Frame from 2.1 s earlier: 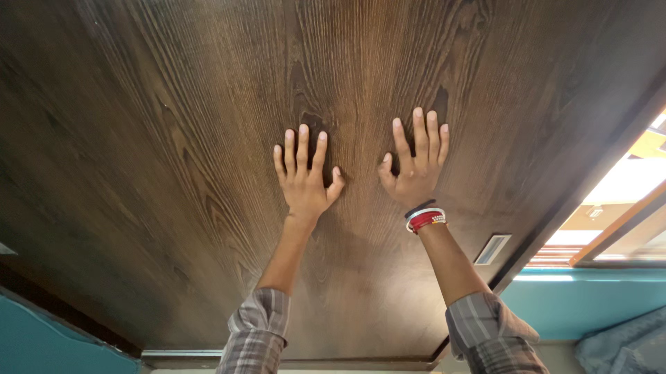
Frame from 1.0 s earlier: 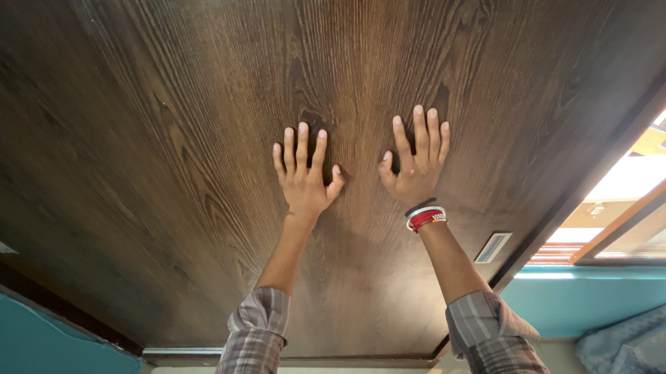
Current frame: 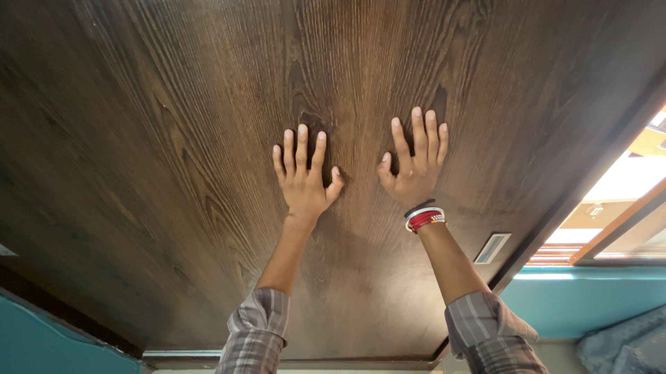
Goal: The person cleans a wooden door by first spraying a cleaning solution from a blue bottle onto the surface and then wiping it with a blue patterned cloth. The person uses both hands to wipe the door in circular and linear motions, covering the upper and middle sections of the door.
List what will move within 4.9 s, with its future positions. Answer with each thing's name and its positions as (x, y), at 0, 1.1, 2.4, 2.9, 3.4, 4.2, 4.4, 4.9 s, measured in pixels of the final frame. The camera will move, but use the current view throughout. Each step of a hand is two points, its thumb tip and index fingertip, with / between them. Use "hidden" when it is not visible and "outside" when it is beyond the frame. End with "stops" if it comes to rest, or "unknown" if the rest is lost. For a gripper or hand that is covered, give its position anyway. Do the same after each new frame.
left hand: (333, 166)/(320, 135) (333, 166)/(320, 135) (321, 189)/(306, 151) (340, 239)/(323, 192) (305, 244)/(310, 200) (300, 291)/(321, 244) (328, 299)/(345, 249) (423, 321)/(422, 265)
right hand: (390, 153)/(396, 120) (390, 154)/(395, 120) (393, 170)/(406, 124) (404, 215)/(429, 169) (409, 233)/(422, 191) (419, 294)/(441, 253) (440, 308)/(467, 267) (518, 347)/(568, 304)

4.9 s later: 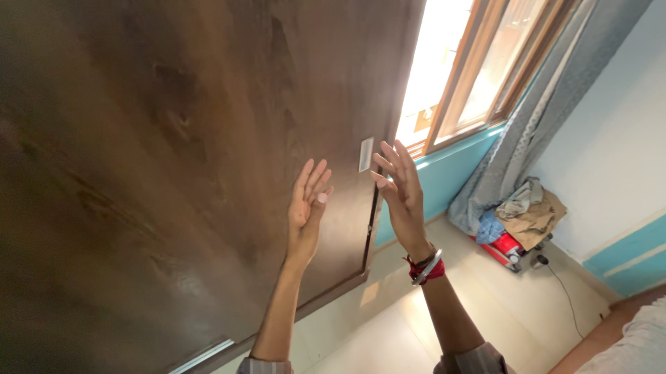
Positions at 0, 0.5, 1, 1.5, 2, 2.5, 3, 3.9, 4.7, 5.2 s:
left hand: (323, 192)/(310, 160) (387, 177)/(379, 144) (413, 174)/(405, 143) (416, 172)/(419, 140) (430, 192)/(438, 161) (455, 217)/(472, 182) (500, 258)/(529, 224) outside unknown
right hand: (382, 180)/(399, 141) (438, 173)/(457, 139) (464, 179)/(491, 149) (467, 184)/(501, 157) (506, 223)/(557, 201) (553, 282)/(627, 274) outside unknown

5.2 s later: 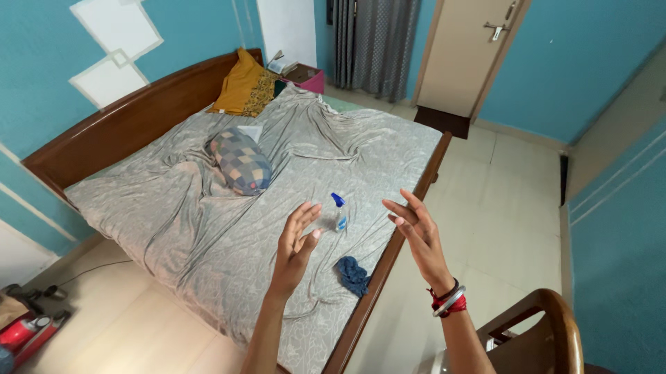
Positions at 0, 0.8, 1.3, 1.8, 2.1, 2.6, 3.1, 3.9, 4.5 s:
clear spray bottle with blue nozzle: (340, 214) (340, 214) (340, 214) (340, 214) (340, 214) (340, 214) (340, 214) (353, 183) (359, 170)
blue patterned cloth: (353, 275) (353, 275) (353, 275) (353, 275) (353, 275) (353, 275) (354, 268) (329, 222) (329, 200)
left hand: (316, 232)/(309, 203) (354, 181)/(346, 162) (376, 171)/(361, 159) (353, 189)/(335, 182) (337, 194)/(318, 189) (337, 229)/(318, 223) (360, 274)/(345, 262) (319, 219)/(307, 217) (300, 193)/(307, 189)
right hand: (399, 218)/(402, 190) (416, 164)/(415, 145) (434, 139)/(427, 125) (396, 147)/(391, 133) (359, 168)/(355, 147) (338, 192)/(338, 172) (334, 207)/(334, 191) (347, 163)/(344, 158) (357, 141)/(351, 135)

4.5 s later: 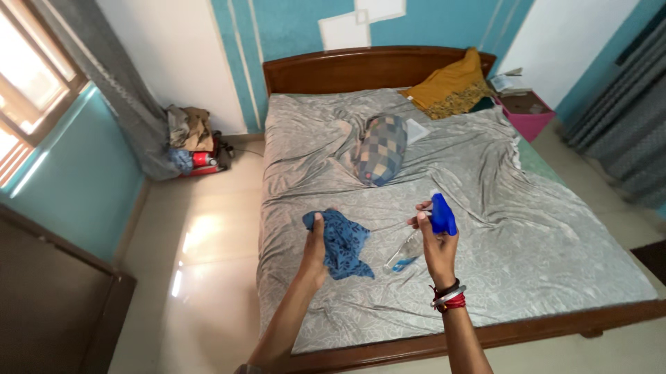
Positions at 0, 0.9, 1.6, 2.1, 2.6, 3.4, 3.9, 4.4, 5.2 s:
clear spray bottle with blue nozzle: (416, 243) (283, 239) (106, 261) (3, 256) outside outside outside outside outside
blue patterned cloth: (341, 243) (196, 273) (7, 337) outside outside outside outside outside outside
left hand: (320, 214)/(338, 216) (188, 266)/(187, 252) outside outside outside outside outside outside outside
right hand: (422, 214)/(424, 203) (266, 212)/(271, 203) (51, 239)/(60, 233) outside outside outside outside outside outside

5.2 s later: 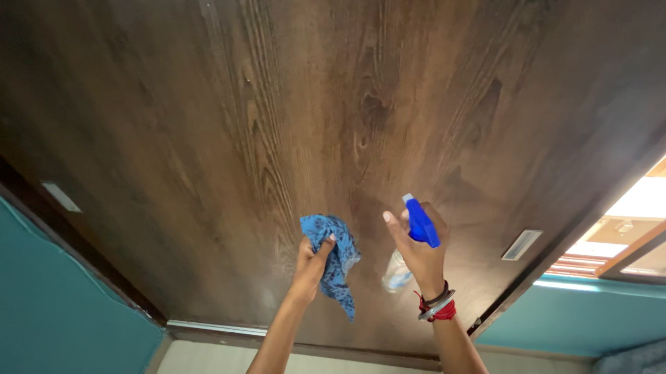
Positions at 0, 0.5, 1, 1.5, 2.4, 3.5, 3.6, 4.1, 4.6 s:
clear spray bottle with blue nozzle: (404, 257) (388, 255) (382, 258) (385, 256) (445, 264) (509, 278) (512, 277) (525, 285) (546, 288)
blue patterned cloth: (336, 259) (327, 266) (323, 269) (321, 271) (359, 262) (395, 263) (398, 264) (404, 271) (412, 274)
left hand: (332, 236)/(332, 235) (323, 244)/(323, 240) (317, 248)/(316, 244) (314, 249)/(316, 247) (357, 240)/(357, 236) (396, 242)/(397, 239) (398, 242)/(401, 239) (405, 251)/(405, 247) (414, 252)/(414, 249)
right hand: (390, 214)/(404, 215) (388, 213)/(398, 207) (373, 213)/(378, 206) (378, 212)/(383, 207) (450, 217)/(451, 212) (529, 226)/(527, 231) (537, 229)/(532, 239) (553, 234)/(544, 246) (584, 240)/(570, 241)

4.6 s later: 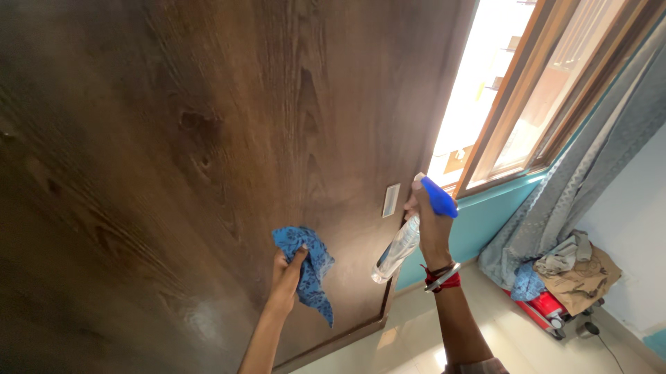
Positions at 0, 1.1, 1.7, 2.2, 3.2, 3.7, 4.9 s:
clear spray bottle with blue nozzle: (407, 234) (487, 278) outside outside hidden hidden outside
blue patterned cloth: (311, 267) (389, 275) (424, 318) outside outside outside outside
left hand: (305, 246)/(305, 243) (391, 243)/(394, 237) (443, 288)/(447, 287) outside outside outside outside
right hand: (418, 185)/(411, 188) (490, 224)/(482, 228) (573, 329)/(560, 329) outside unknown

